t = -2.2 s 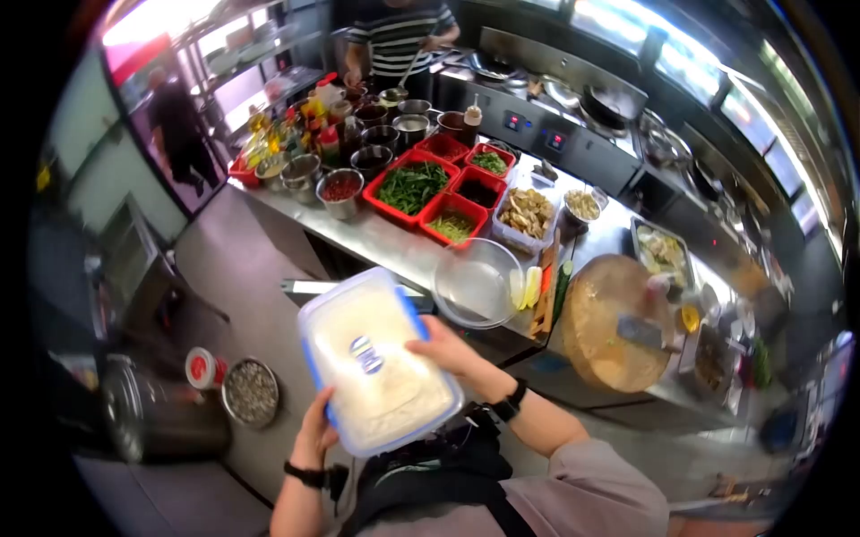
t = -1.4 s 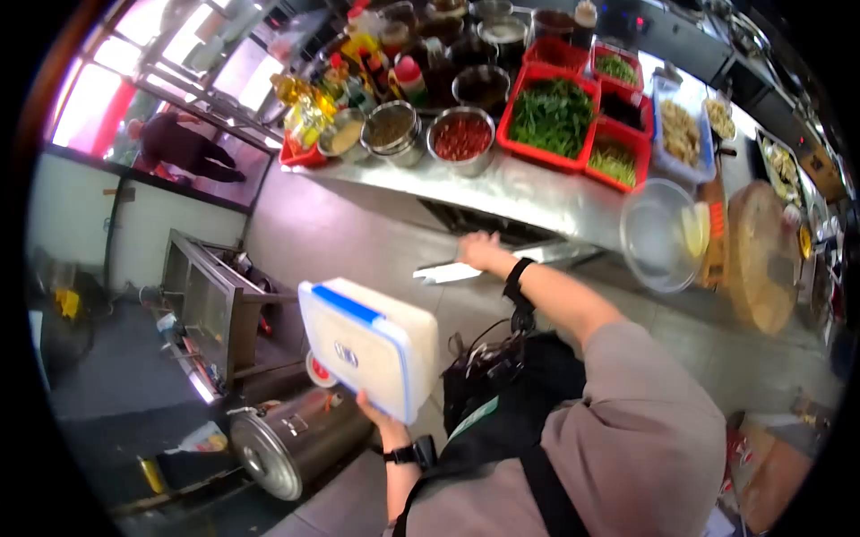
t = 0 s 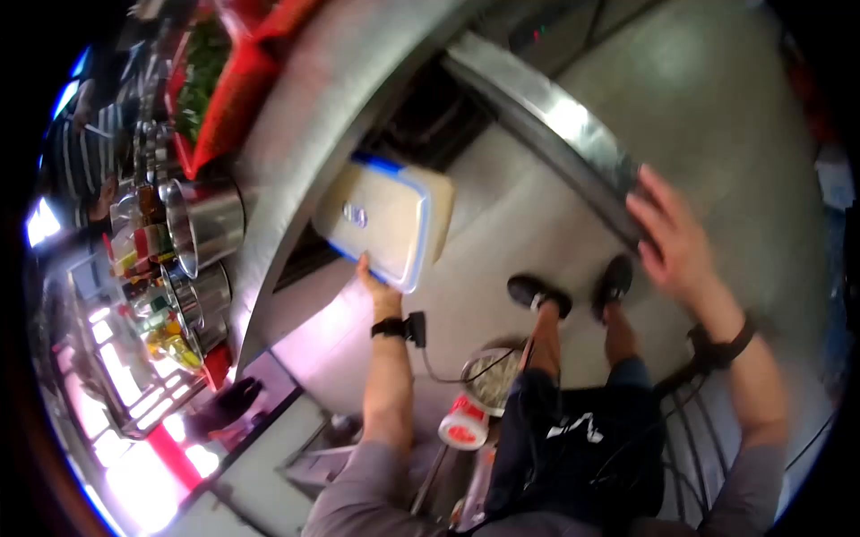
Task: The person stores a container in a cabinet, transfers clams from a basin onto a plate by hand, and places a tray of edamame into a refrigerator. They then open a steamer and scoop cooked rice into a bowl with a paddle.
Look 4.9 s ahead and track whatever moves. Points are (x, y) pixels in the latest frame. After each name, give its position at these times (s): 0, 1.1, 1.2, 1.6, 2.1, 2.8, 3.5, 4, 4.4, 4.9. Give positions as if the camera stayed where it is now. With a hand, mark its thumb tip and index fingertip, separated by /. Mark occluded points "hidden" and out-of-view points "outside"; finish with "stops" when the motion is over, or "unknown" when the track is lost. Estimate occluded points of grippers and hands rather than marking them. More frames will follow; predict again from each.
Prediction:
stainless steel cabinet door: (548, 132) (515, 158) (516, 157) (482, 212) (370, 226) hidden hidden hidden hidden hidden
left hand: (363, 257)/(374, 241) (346, 217)/(342, 215) (347, 214)/(343, 211) (368, 338)/(375, 333) (344, 421)/(343, 422) (280, 385)/(287, 387) (230, 445)/(232, 443) (218, 425)/(219, 422) (188, 403)/(188, 399) (112, 362)/(113, 359)
right hand: (655, 245)/(636, 201) (569, 298)/(559, 253) (563, 300)/(555, 255) (474, 332)/(471, 285) (369, 307)/(375, 300) (286, 383)/(293, 374) (206, 492)/(207, 492) (176, 442)/(175, 437) (161, 397)/(154, 386) (127, 376)/(123, 367)

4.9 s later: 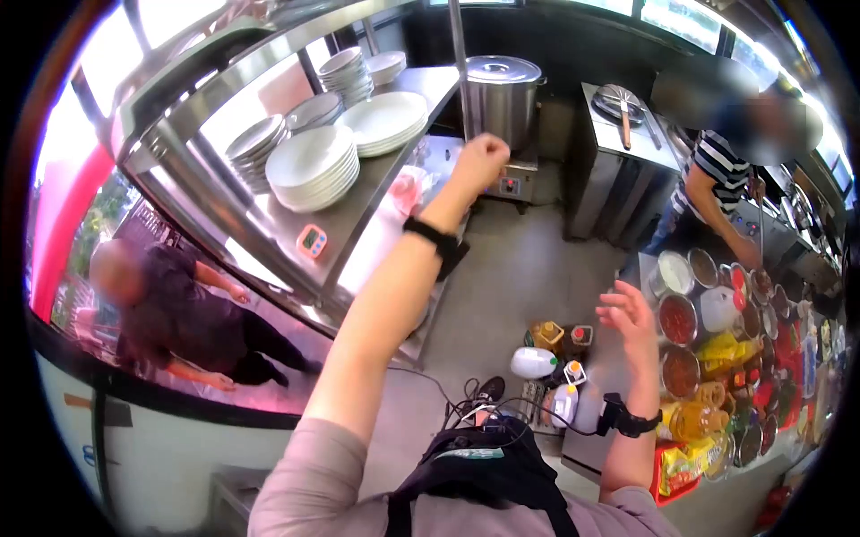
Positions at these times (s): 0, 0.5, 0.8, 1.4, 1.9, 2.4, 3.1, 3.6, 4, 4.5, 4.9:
white plate: hidden hidden hidden hidden hidden (509, 62) (608, 269) (508, 497) outside outside outside
left hand: (506, 152)/(504, 154) (418, 39)/(418, 48) (414, 63)/(412, 70) (403, 78)/(401, 84) (428, 53)/(425, 58) (483, 56)/(487, 60) (601, 240)/(604, 250) (535, 456)/(546, 449) (542, 526)/(548, 517) outside outside
right hand: (614, 310)/(616, 284) (611, 165)/(610, 153) (581, 109)/(582, 99) (576, 98)/(575, 96) (608, 133)/(610, 130) (624, 188)/(629, 183) (598, 283)/(601, 299) (487, 511)/(500, 525) outside outside outside

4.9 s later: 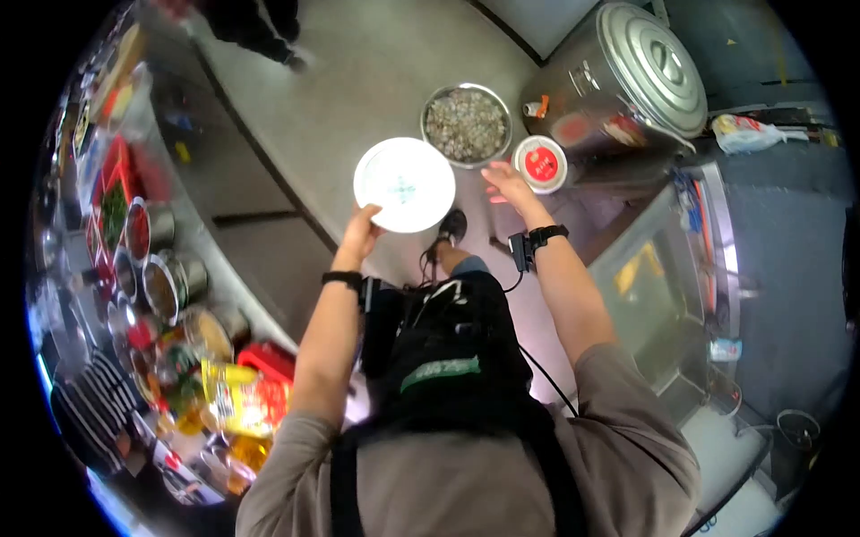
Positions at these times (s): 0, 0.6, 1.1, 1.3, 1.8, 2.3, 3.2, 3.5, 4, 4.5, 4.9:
white plate: (404, 184) (404, 118) (408, 124) (407, 122) (429, 120) (414, 123) (423, 118) (425, 115) (426, 110) (423, 107) (417, 95)
handful of clams: hidden hidden hidden (456, 128) (432, 113) (417, 124) (424, 121) (422, 118) (420, 112) (420, 109) (414, 96)
handful of clams: hidden hidden hidden hidden hidden (470, 117) (440, 108) (431, 114) (430, 109) (428, 104) (421, 92)
left hand: (380, 203)/(382, 196) (386, 128)/(384, 122) (391, 131)/(392, 126) (390, 129)/(390, 123) (413, 126)/(416, 118) (396, 133)/(397, 127) (408, 125)/(411, 119) (410, 123)/(414, 117) (411, 119)/(415, 112) (405, 114)/(410, 109) (402, 104)/(407, 101)
right hand: (483, 169)/(490, 165) (447, 139)/(453, 120) (453, 146)/(451, 132) (456, 139)/(455, 129) (430, 122)/(432, 112) (459, 128)/(471, 112) (445, 116)/(442, 103) (434, 116)/(431, 100) (423, 113)/(424, 99) (431, 99)/(427, 88) (421, 94)/(417, 81)

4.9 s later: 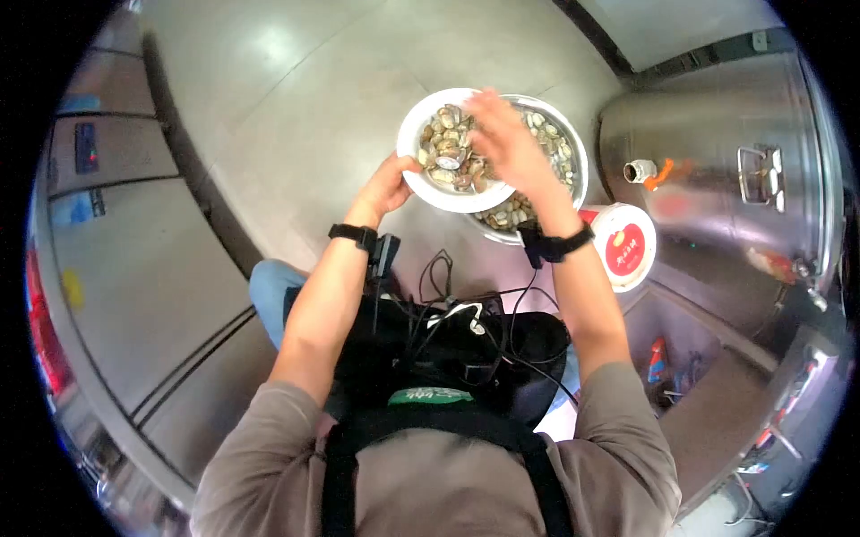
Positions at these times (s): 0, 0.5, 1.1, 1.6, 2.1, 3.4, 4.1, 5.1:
white plate: (457, 150) (390, 23) hidden hidden hidden hidden hidden hidden
handful of clams: (450, 152) (317, 66) hidden hidden hidden hidden hidden hidden
handful of clams: (466, 142) (274, 62) hidden hidden hidden hidden hidden hidden
left hand: (421, 162)/(431, 150) (184, 149)/(256, 101) unknown

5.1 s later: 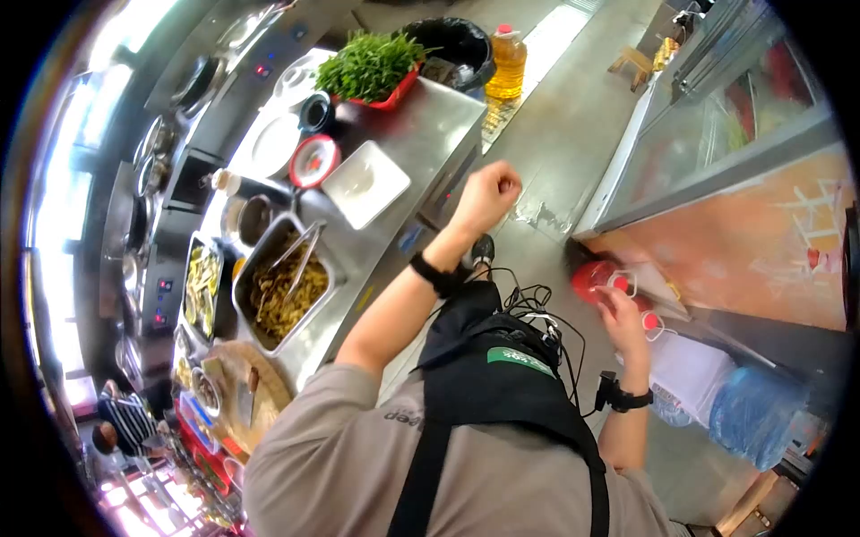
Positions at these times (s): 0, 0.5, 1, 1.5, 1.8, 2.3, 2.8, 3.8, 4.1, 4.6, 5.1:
cut pink and green radish: (209, 366) (209, 366) (209, 366) (209, 366) (210, 364) (217, 362) (223, 398) (358, 295) hidden hidden hidden
stainless steel cabinet door: (437, 222) (437, 222) (437, 222) (437, 222) (375, 281) (321, 338) (335, 333) (436, 323) (424, 311) (423, 311) (400, 330)
left hand: (517, 189)/(514, 186) (500, 17)/(486, 14) (445, 162)/(441, 150) (221, 386)/(213, 395) (213, 362)/(197, 362) (223, 363)/(203, 356) (232, 408)/(206, 392) (372, 296)/(361, 291) (365, 271)/(362, 272) (367, 275)/(362, 280) (393, 412)/(394, 397)
right hand: (602, 307)/(602, 291) (618, 154)/(616, 142) (559, 191)/(547, 184) (457, 290)/(450, 282) (403, 328)/(400, 319) (331, 369)/(324, 365) (348, 372)/(333, 359) (470, 345)/(481, 327) (459, 348)/(472, 329) (458, 346)/(469, 328) (435, 361)/(452, 341)

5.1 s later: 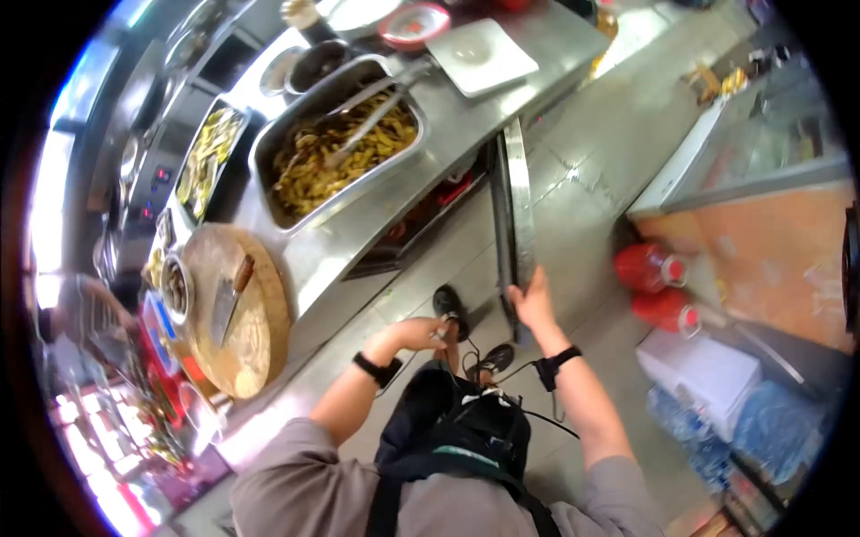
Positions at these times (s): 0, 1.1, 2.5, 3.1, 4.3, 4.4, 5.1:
steel tray of edamame: (339, 145) (339, 145) (373, 139) (671, 71) outside outside hidden
metal tongs: (374, 107) (362, 112) (542, 35) (721, 86) hidden hidden outside
left hand: (446, 348)/(447, 329) (302, 237)/(304, 240) (268, 209)/(270, 180) (619, 29)/(614, 14) unknown
right hand: (513, 288)/(539, 267) (387, 73)/(358, 61) (515, 101)/(513, 77) (765, 122)/(764, 113) unknown

